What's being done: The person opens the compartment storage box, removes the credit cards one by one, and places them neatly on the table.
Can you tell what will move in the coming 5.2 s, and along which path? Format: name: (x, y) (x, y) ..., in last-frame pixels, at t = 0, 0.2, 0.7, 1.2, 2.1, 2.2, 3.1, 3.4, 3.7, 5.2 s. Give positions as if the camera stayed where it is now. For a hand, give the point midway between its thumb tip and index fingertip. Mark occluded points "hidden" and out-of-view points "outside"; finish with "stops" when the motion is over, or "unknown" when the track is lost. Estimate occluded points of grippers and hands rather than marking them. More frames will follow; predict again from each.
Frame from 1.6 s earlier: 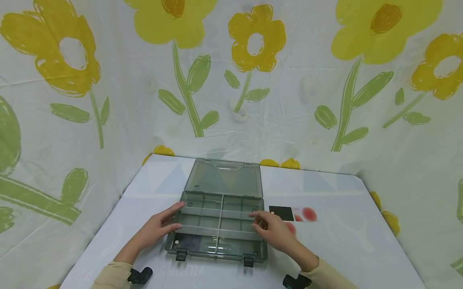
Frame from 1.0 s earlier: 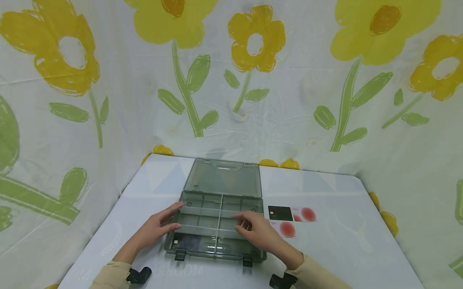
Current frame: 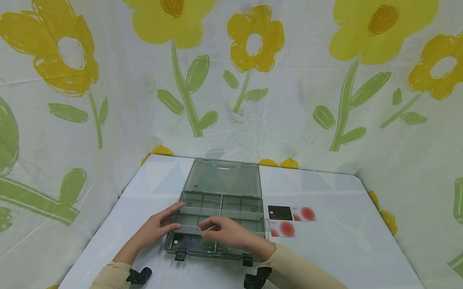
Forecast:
right hand: (198, 231) (195, 233) (191, 238) (189, 239) (191, 235) (191, 234) (187, 231) (184, 232) (181, 232) (188, 232)

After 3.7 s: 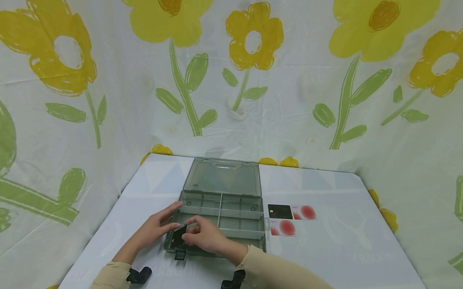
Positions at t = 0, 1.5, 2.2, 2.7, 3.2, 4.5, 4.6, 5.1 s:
black credit card: (179, 237) (185, 237) (193, 235) (199, 233) (208, 230) (239, 225) (242, 225) (255, 224)
right hand: (181, 232) (187, 231) (198, 228) (205, 226) (213, 225) (244, 219) (247, 219) (262, 219)

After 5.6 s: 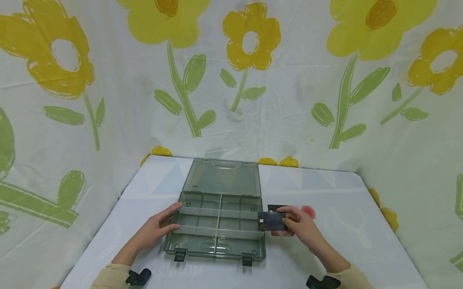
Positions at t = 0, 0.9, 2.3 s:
black credit card: (273, 222) (300, 224) (308, 229)
right hand: (280, 216) (306, 219) (313, 226)

